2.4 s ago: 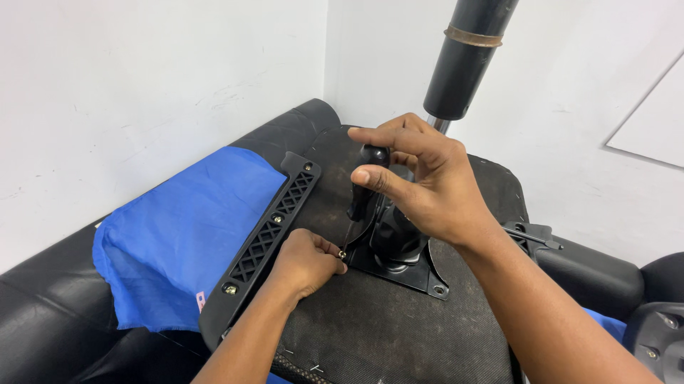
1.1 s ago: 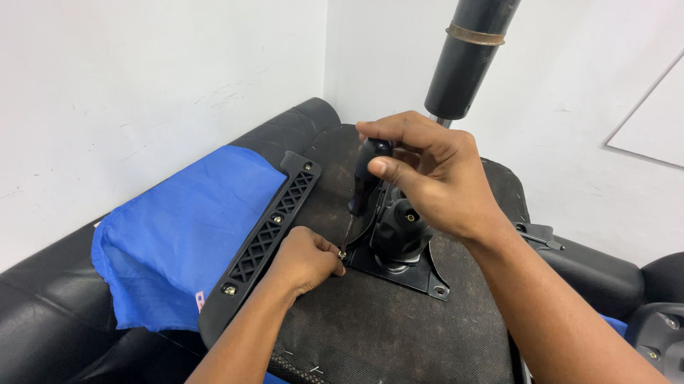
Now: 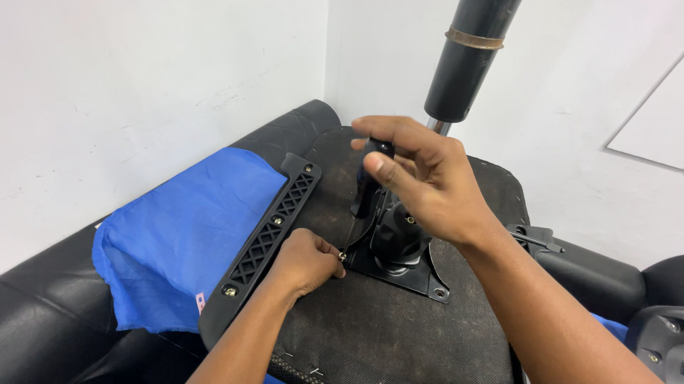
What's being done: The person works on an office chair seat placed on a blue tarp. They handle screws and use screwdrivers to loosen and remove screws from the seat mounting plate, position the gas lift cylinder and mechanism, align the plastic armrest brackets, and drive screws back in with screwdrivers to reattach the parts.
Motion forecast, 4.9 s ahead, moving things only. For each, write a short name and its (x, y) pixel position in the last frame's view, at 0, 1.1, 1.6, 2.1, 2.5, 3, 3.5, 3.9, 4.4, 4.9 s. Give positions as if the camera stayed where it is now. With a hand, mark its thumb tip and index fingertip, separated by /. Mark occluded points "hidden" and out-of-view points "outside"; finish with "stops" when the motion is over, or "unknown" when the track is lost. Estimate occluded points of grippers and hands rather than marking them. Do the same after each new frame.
black-handled screwdriver: (366, 192) (360, 194) (363, 196) (362, 198) (367, 200) (363, 198) (361, 203) (362, 204) (358, 209) (366, 201)
right hand: (367, 164)/(355, 132) (367, 166)/(354, 129) (371, 167)/(359, 134) (373, 177)/(360, 138) (372, 176)/(360, 150) (355, 174)/(379, 178) (360, 198)/(354, 193) (371, 198)/(360, 197) (380, 208)/(353, 201) (379, 195)/(374, 181)

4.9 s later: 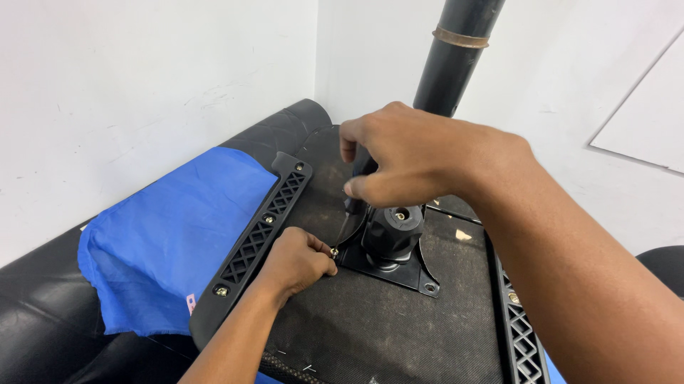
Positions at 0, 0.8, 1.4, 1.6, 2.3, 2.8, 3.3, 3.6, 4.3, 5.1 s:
left hand: (332, 269)/(328, 263) (335, 266)/(330, 261) (334, 266)/(330, 260) (334, 265)/(331, 260) (344, 256)/(330, 263) (341, 264)/(328, 263) stops
right hand: (370, 187)/(365, 174) (373, 182)/(362, 174) (376, 192)/(354, 181) (361, 182)/(358, 169) (350, 184)/(351, 174) (363, 187)/(341, 167) (381, 187)/(359, 180) (362, 196)/(339, 181) (375, 183)/(361, 177) (369, 188)/(347, 180)

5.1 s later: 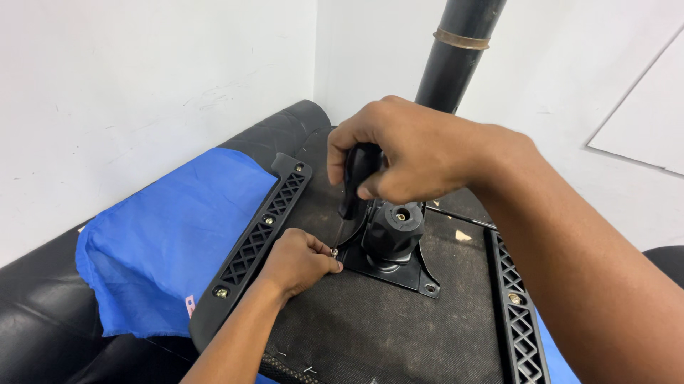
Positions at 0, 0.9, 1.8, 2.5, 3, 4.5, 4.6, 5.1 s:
black-handled screwdriver: (353, 193) (361, 189) (353, 189) (351, 191) (357, 191) (353, 189) (350, 188) (334, 183)
right hand: (368, 189)/(346, 181) (378, 174)/(365, 163) (365, 186)/(355, 172) (363, 191)/(345, 174) (363, 187)/(354, 176) (356, 181)/(349, 169) (351, 185)/(335, 174) (336, 179)/(308, 146)

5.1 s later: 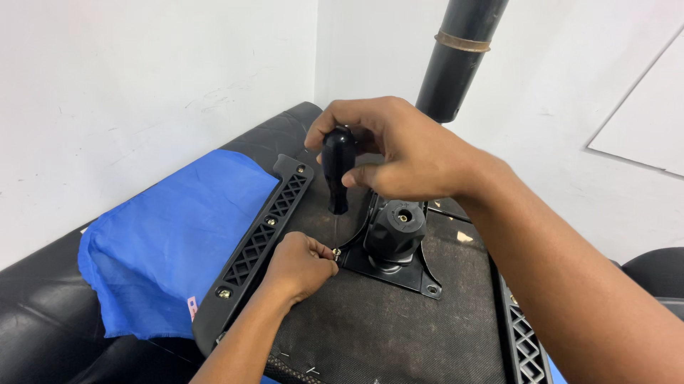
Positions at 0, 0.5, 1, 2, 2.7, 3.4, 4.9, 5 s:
black-handled screwdriver: (338, 186) (358, 189) (352, 187) (356, 189) (352, 192) (356, 185) (354, 191) (354, 191)
right hand: (340, 181)/(312, 148) (360, 157)/(350, 128) (360, 156)/(343, 127) (358, 164)/(346, 126) (345, 171)/(337, 136) (362, 156)/(346, 129) (357, 163)/(340, 136) (361, 159)/(339, 134)

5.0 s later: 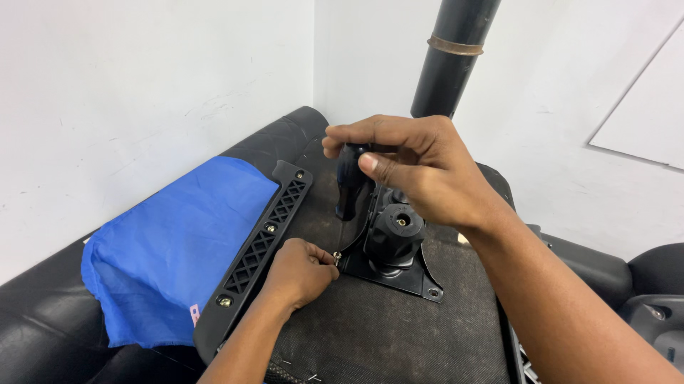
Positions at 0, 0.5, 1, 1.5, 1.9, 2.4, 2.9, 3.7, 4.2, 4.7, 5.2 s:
black-handled screwdriver: (347, 196) (348, 195) (353, 189) (351, 183) (353, 186) (361, 189) (365, 189) (345, 187) (333, 208) (347, 184) (341, 191)
left hand: (332, 274)/(331, 268) (331, 272)/(330, 268) (343, 263)/(331, 263) (342, 261)/(334, 259) (343, 261)/(331, 259) (342, 261)/(332, 254) stops
right hand: (353, 164)/(331, 140) (346, 166)/(330, 136) (358, 165)/(340, 130) (347, 179)/(361, 148) (353, 162)/(370, 136) (345, 146)/(379, 133) (350, 141)/(389, 138) (337, 158)/(349, 129) (319, 197)/(320, 146) (332, 166)/(349, 114) (330, 177)/(327, 126)

